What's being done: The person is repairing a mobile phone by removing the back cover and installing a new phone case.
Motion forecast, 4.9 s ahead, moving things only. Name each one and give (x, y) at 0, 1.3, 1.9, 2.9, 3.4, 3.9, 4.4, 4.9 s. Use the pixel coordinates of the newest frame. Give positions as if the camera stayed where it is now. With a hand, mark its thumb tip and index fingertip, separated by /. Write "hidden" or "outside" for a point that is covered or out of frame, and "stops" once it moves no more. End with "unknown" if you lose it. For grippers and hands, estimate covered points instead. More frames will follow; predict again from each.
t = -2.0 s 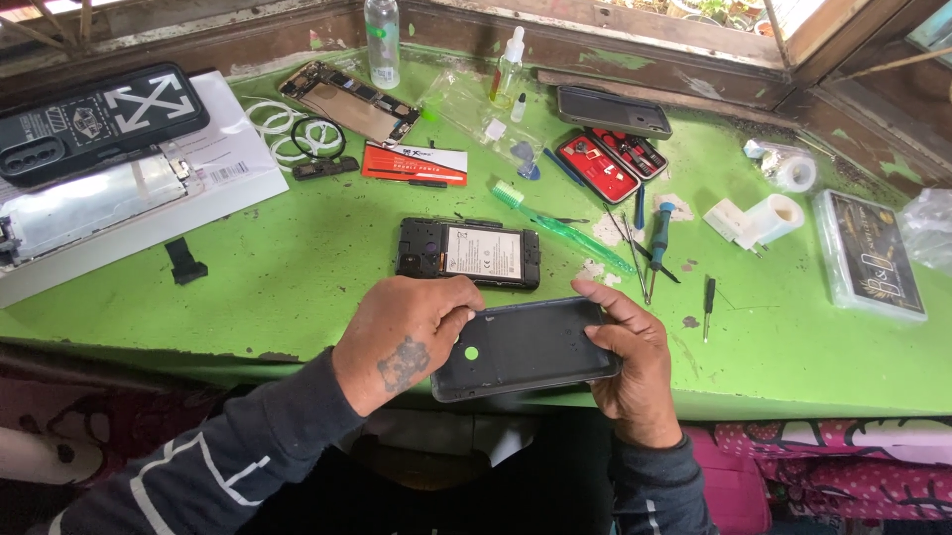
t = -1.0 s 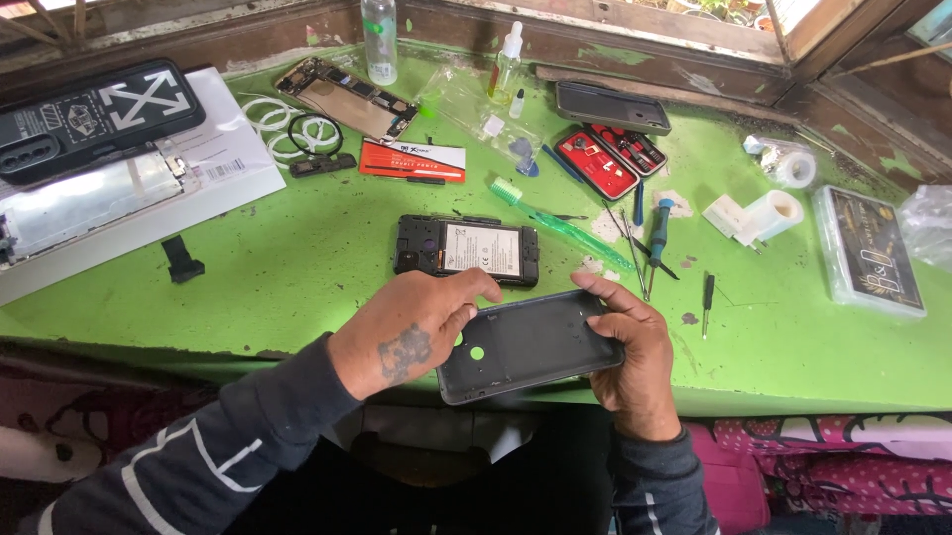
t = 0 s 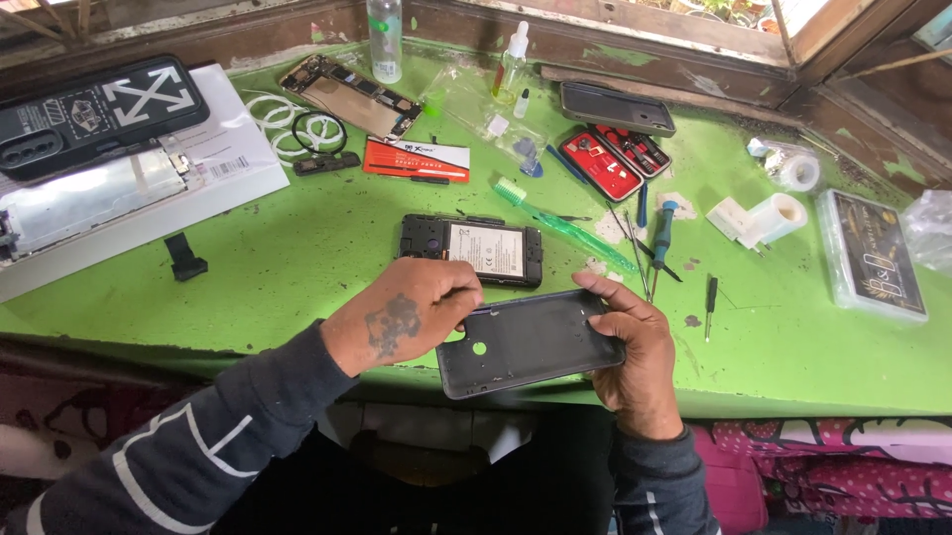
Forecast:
dark phone back cover: (530, 345) (527, 344) (527, 340) (524, 331) (526, 335) (537, 316) (564, 286) (579, 289)
left hand: (474, 291)/(481, 308) (471, 304)/(479, 307) (473, 303)/(484, 300) (472, 291)/(487, 285) (471, 283)/(474, 293) (477, 256)/(486, 271) (511, 241)/(522, 239) (535, 248)/(546, 238)
right hand: (599, 327)/(583, 279) (599, 330)/(587, 281) (597, 329)/(585, 280) (596, 326)/(588, 276) (599, 325)/(589, 276) (607, 314)/(597, 265) (639, 290)/(644, 241) (655, 291)/(678, 240)

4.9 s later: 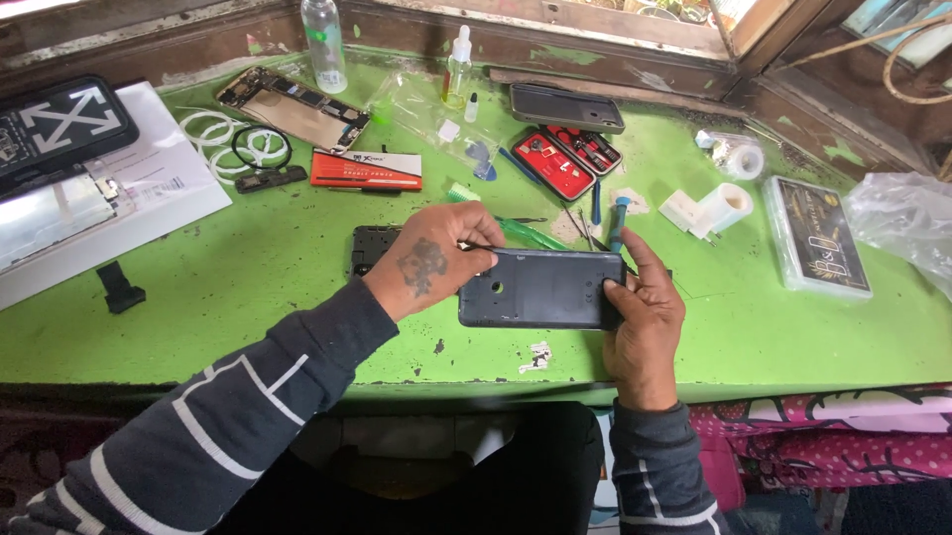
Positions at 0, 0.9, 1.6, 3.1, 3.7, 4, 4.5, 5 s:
dark phone back cover: (540, 290) (545, 298) (543, 292) (586, 261) (583, 261) (579, 261) (573, 262) (511, 286)
thin black side button strip: (478, 245) (497, 262) hidden hidden hidden hidden (355, 266) (360, 267)
left hand: (489, 254)/(500, 242) (501, 269)/(522, 263) (510, 256)/(514, 256) (291, 273)/(313, 275) (272, 278)/(275, 275) (288, 254)/(291, 255) (362, 273)/(365, 262) (355, 273)/(360, 257)
right hand: (613, 288)/(631, 236) (614, 291)/(631, 240) (613, 290)/(632, 242) (650, 291)/(676, 250) (646, 289)/(675, 247) (643, 289)/(674, 247) (641, 288)/(668, 247) (581, 301)/(611, 243)

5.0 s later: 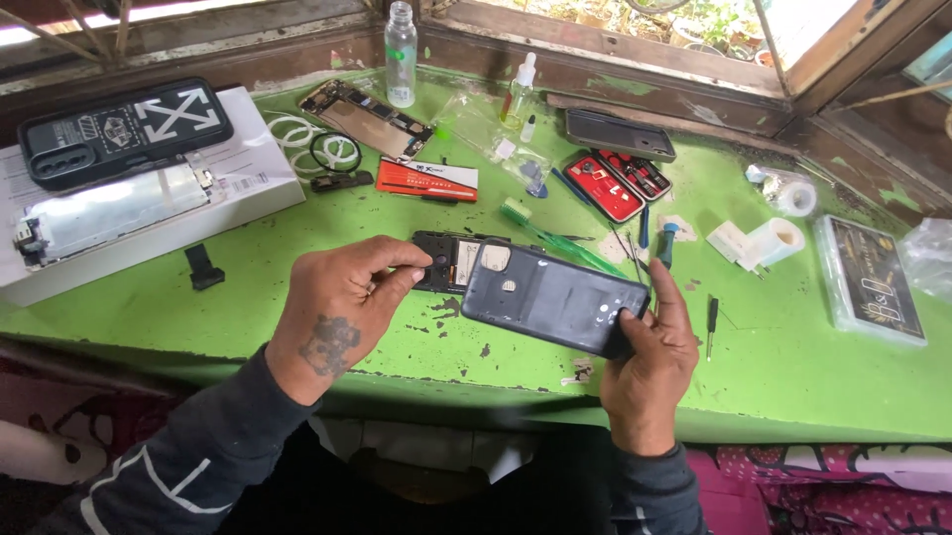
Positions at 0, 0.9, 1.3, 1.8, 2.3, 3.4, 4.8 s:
dark phone back cover: (555, 300) (511, 334) (507, 336) (504, 331) (499, 319) (494, 349) (493, 346)
thin black side button strip: (422, 267) (452, 280) (460, 284) (460, 284) hidden hidden hidden
left hand: (417, 273)/(424, 258) (437, 280)/(443, 277) (445, 279)/(451, 279) (443, 282)/(447, 281) (435, 286)/(445, 270) (441, 303)/(443, 302) (441, 309)/(449, 306)
right hand: (625, 320)/(658, 266) (582, 330)/(598, 273) (581, 331)/(596, 273) (579, 330)/(596, 272) (568, 327)/(579, 292) (563, 339)/(572, 291) (559, 332)/(566, 279)

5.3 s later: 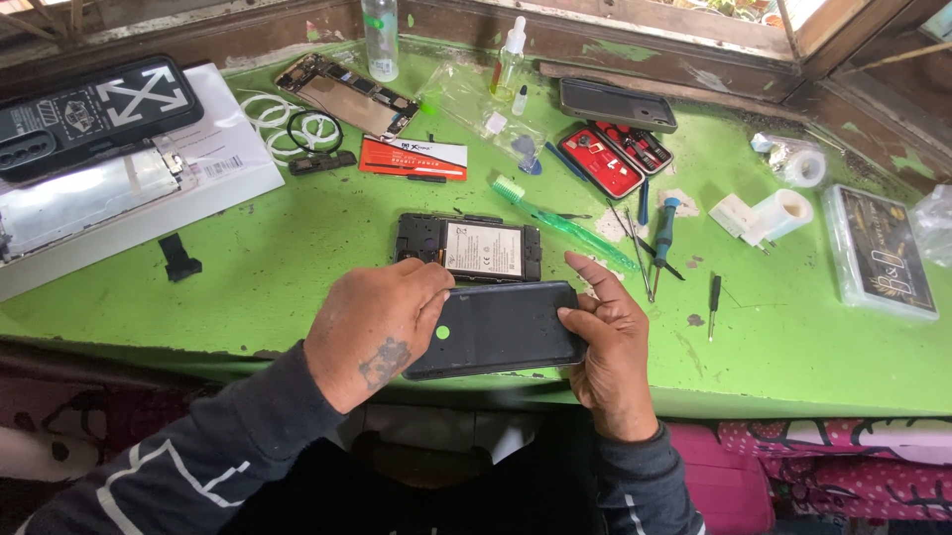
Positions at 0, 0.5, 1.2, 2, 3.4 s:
dark phone back cover: (492, 330) (492, 333) (494, 333) (492, 342) (425, 334)
left hand: (442, 292)/(448, 290) (442, 291)/(451, 286) (437, 303)/(451, 291) (435, 306)/(459, 294) (393, 290)/(408, 268)
right hand: (567, 317)/(575, 265) (566, 319)/(574, 266) (567, 320)/(576, 265) (566, 321)/(574, 267) (498, 342)/(499, 284)

